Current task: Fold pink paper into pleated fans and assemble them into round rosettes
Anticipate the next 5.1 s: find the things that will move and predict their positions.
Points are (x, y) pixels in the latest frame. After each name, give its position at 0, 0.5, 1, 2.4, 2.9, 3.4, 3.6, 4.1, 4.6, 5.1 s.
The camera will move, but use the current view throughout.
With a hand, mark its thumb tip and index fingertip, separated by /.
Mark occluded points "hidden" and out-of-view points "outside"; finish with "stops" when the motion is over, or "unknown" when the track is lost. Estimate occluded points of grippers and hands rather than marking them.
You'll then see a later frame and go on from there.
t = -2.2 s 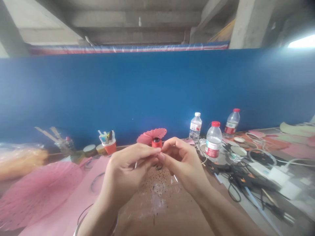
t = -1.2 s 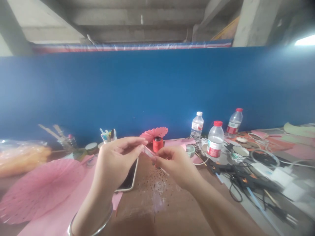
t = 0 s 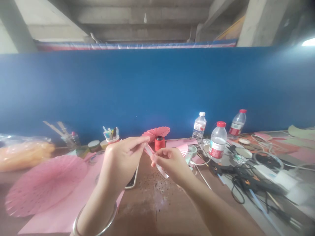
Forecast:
pink pleated paper fan: (148, 147) (149, 149) (147, 150) (133, 149) (140, 143) (144, 142) (146, 143) (143, 141) (143, 145) (147, 141)
white tape backing strip: (158, 166) (159, 166) (148, 152) (137, 152) (142, 145) (147, 145) (148, 145) (145, 141) (145, 147) (150, 141)
left hand: (144, 144)/(149, 139) (146, 146)/(149, 139) (138, 140)/(141, 135) (116, 132)/(114, 126) (121, 129)/(126, 122) (147, 139)/(149, 136) (148, 140)/(150, 136) (151, 139)/(149, 136) (141, 137)/(147, 142) (140, 141)/(143, 130)
right hand: (154, 157)/(154, 166) (153, 157)/(153, 166) (147, 159)/(151, 171) (156, 154)/(150, 166) (153, 156)/(154, 162) (151, 170)/(155, 158) (155, 163)/(155, 158) (158, 152)/(156, 151) (152, 158)/(155, 163) (159, 154)/(163, 160)

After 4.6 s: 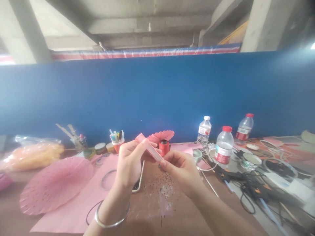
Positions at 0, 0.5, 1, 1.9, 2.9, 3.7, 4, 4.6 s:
pink pleated paper fan: (150, 148) (155, 145) (164, 152) (163, 153) (167, 152) (162, 151) (150, 143) (134, 138)
white tape backing strip: (153, 150) (157, 145) (166, 152) hidden hidden (178, 155) (186, 148) hidden
left hand: (148, 140)/(154, 146) (149, 144)/(151, 133) (168, 157)/(170, 148) (163, 153)/(164, 146) (165, 158)/(168, 145) (157, 150)/(155, 140) (134, 138)/(131, 132) (119, 134)/(116, 130)
right hand: (159, 161)/(162, 166) (166, 157)/(170, 163) (165, 153)/(166, 156) (171, 157)/(166, 153) (174, 156)/(169, 159) (183, 152)/(182, 155) (196, 145)/(197, 147) (190, 144)/(189, 148)

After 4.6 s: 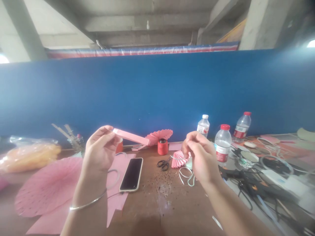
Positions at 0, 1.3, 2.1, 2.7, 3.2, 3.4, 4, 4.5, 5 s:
pink pleated paper fan: (131, 137) (148, 159) (144, 171) (149, 171) (156, 166) (156, 164) (158, 163) (157, 157) (143, 150)
left hand: (116, 134)/(112, 129) (136, 146)/(139, 137) (157, 158)/(161, 153) (159, 158)/(162, 153) (161, 148)/(160, 144) (159, 144)/(156, 143) (158, 140)/(158, 138) (156, 139)/(155, 138) (139, 132)/(140, 128)
right hand: (187, 143)/(187, 147) (167, 156)/(163, 152) (162, 159)/(159, 154) (167, 160)/(163, 155) (164, 164)/(163, 143) (151, 174)/(160, 141) (145, 191)/(158, 141) (143, 192)/(159, 143) (179, 148)/(178, 147)

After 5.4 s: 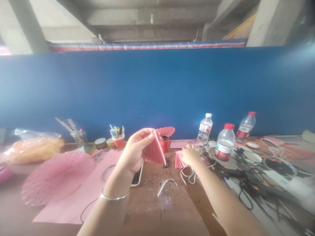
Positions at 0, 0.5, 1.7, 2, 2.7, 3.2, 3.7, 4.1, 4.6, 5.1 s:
pink pleated paper fan: (154, 150) (153, 149) (144, 152) (143, 152) (142, 150) (142, 150) (141, 151) (142, 151) (145, 149) (159, 150)
pink pleated paper fan: (180, 161) (176, 161) (183, 143) (182, 144) (178, 139) (177, 138) (177, 151) (179, 159) (175, 149) (178, 156)
left hand: (153, 135)/(156, 133) (153, 135)/(154, 132) (144, 132)/(146, 129) (143, 131)/(145, 129) (142, 131)/(143, 128) (142, 131)/(143, 129) (141, 131)/(142, 128) (142, 131)/(143, 129) (145, 133)/(145, 130) (162, 149)/(165, 142)
right hand: (183, 155)/(183, 149) (180, 151)/(178, 147) (193, 138)/(188, 134) (192, 139)/(186, 135) (189, 135)/(185, 130) (188, 135)/(190, 130) (187, 136)/(181, 132) (185, 138)/(177, 134) (185, 142)/(181, 133) (186, 152)/(178, 146)

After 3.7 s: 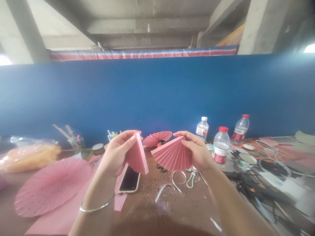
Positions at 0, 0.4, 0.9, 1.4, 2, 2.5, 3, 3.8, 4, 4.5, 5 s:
pink pleated paper fan: (137, 156) (138, 157) (141, 154) (154, 155) (161, 160) (162, 161) (162, 160) (155, 176) stops
pink pleated paper fan: (173, 155) (174, 163) (170, 154) (171, 161) (171, 162) (170, 162) (170, 160) (178, 178) (178, 179) (176, 175) (175, 176)
left hand: (136, 137)/(138, 134) (138, 137)/(140, 134) (141, 138)/(141, 135) (157, 154)/(159, 147) (160, 163)/(168, 157) (162, 165)/(170, 159) (163, 164)/(170, 156) (166, 158)/(169, 151) (166, 157)/(168, 151) (166, 158)/(169, 150) (166, 156)/(167, 154)
right hand: (182, 140)/(176, 136) (179, 142)/(171, 138) (179, 147)/(176, 137) (179, 156)/(170, 150) (178, 166)/(171, 164) (177, 166)/(169, 165) (176, 165)/(169, 163) (171, 158)/(167, 160) (170, 156)/(167, 158) (169, 157)/(165, 156) (170, 156)/(164, 157)

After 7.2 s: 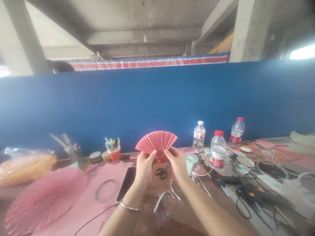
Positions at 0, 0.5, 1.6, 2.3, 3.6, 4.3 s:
pink pleated paper fan: (148, 143) (150, 145) (164, 152) (165, 154) (157, 155) (158, 156)
pink pleated paper fan: (165, 140) (162, 142) (167, 150) (168, 152) (168, 155) (170, 159)
left hand: (157, 151)/(156, 151) (159, 153)/(160, 150) (167, 161)/(166, 163) (167, 159)/(171, 162) (162, 154)/(163, 150) (164, 156)/(164, 156)

